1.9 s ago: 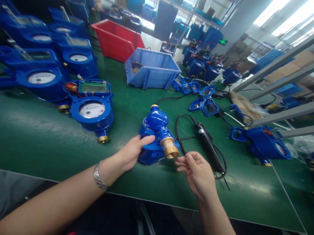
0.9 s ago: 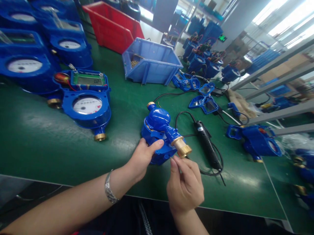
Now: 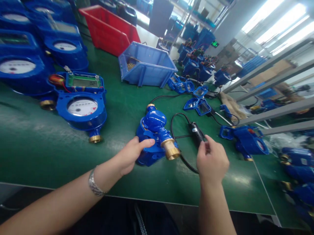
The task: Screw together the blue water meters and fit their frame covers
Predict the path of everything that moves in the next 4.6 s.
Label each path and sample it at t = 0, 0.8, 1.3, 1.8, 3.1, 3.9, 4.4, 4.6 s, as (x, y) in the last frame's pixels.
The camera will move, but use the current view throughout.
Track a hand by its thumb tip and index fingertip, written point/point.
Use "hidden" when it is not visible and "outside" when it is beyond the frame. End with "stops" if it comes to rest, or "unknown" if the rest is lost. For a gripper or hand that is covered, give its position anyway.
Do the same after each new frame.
black corded electric screwdriver: (201, 141) (256, 139) (236, 103) (236, 97) (212, 108) (240, 131) (217, 137) (217, 140)
left hand: (156, 140)/(154, 137) (151, 135)/(154, 136) (150, 135)/(153, 136) (151, 135)/(153, 137) (152, 135)/(154, 135) (150, 136)/(152, 135) (151, 137)/(150, 134) (153, 137)/(150, 134)
right hand: (201, 145)/(204, 138) (276, 130)/(299, 111) (222, 103)/(233, 86) (223, 96)/(231, 82) (190, 111)/(195, 104) (224, 128)/(231, 113) (208, 133)/(211, 123) (208, 136)/(211, 124)

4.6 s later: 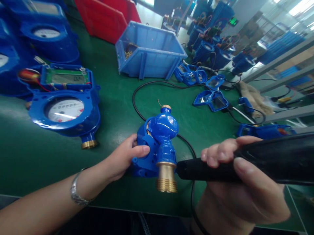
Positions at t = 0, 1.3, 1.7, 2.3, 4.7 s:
blue water meter with brass fittings: (157, 147) (154, 147) (153, 145) (151, 139) (165, 159)
left hand: (153, 147)/(152, 138) (148, 147)/(152, 141) (147, 145)/(151, 137) (148, 147)/(151, 135) (160, 156)/(159, 142)

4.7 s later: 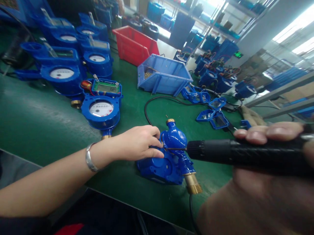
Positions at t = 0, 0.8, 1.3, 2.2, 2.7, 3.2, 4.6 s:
blue water meter with brass fittings: (167, 158) (171, 158) (170, 159) (168, 163) (162, 156) (157, 154) (166, 168)
black corded electric screwdriver: (258, 155) (218, 121) (222, 119) (211, 146) (217, 162) stops
left hand: (163, 154)/(163, 145) (164, 159)/(164, 147) (165, 158)/(164, 148) (150, 158)/(139, 137) (215, 184)/(213, 168) (194, 186)/(190, 182) outside/(203, 205)
right hand: (301, 136)/(306, 112) (190, 127)/(201, 112) (187, 126)/(200, 110) (206, 148)/(211, 145) (186, 208)/(186, 189) (166, 188)/(168, 162) (197, 185)/(180, 163)

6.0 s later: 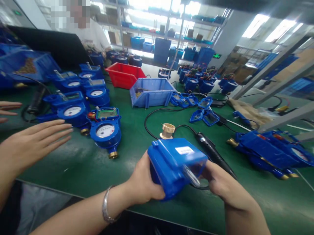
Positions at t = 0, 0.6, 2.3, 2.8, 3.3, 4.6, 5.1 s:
blue water meter with brass fittings: (175, 162) (152, 161) hidden hidden hidden hidden hidden
blue water meter with brass fittings: (262, 153) (262, 153) (264, 153) (251, 156) (260, 157) (158, 170) (161, 170)
left hand: (172, 186)/(168, 154) (124, 147)/(120, 136) unknown
right hand: (205, 184)/(181, 156) (155, 154)/(162, 144) (297, 146)/(300, 146) (267, 154)/(263, 154) (275, 158)/(269, 151) (163, 164)/(172, 147) (169, 159)/(172, 145)

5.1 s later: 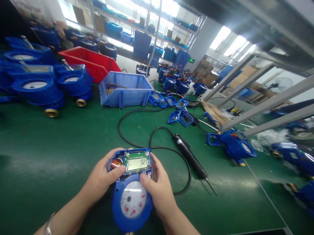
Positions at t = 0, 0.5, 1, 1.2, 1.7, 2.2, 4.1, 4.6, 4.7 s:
blue water meter with brass fittings: (132, 186) (131, 187) (129, 187) (128, 189) (125, 187) (125, 187) (125, 187) (128, 188) (129, 188)
blue frame cover with window: (174, 117) (174, 117) (174, 116) (180, 117) (173, 183) (168, 188) (169, 167) (126, 160) (128, 161)
left hand: (127, 163)/(126, 151) (127, 163)/(126, 151) (120, 163)/(116, 146) (125, 171)/(115, 142) outside/(188, 179) (185, 231)/(173, 174) (110, 187)/(108, 174) (98, 141)/(123, 154) (97, 141)/(125, 153)
right hand: (141, 174)/(147, 152) (166, 136)/(170, 130) (174, 114)/(176, 115) (187, 121)/(186, 117) (201, 182)/(191, 169) (194, 186)/(187, 179) (171, 198)/(172, 142) (130, 174)/(116, 138) (132, 173)/(118, 138)

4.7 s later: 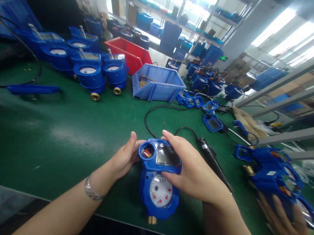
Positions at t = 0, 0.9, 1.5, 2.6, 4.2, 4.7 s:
blue water meter with brass fittings: (159, 181) (161, 180) (159, 180) (150, 166) (153, 147) (150, 145)
blue frame cover with window: (160, 155) (163, 156) (161, 156) (148, 195) hidden hidden
left hand: (137, 130)/(157, 147) (164, 165)/(157, 146) (162, 164)/(159, 147) (143, 158)/(148, 165) (142, 153)/(150, 144) (142, 156)/(151, 144)
right hand: (166, 168)/(160, 132) (175, 137)/(165, 141) (171, 141)/(166, 149) (162, 191)/(160, 185) (138, 78)/(139, 77) unknown

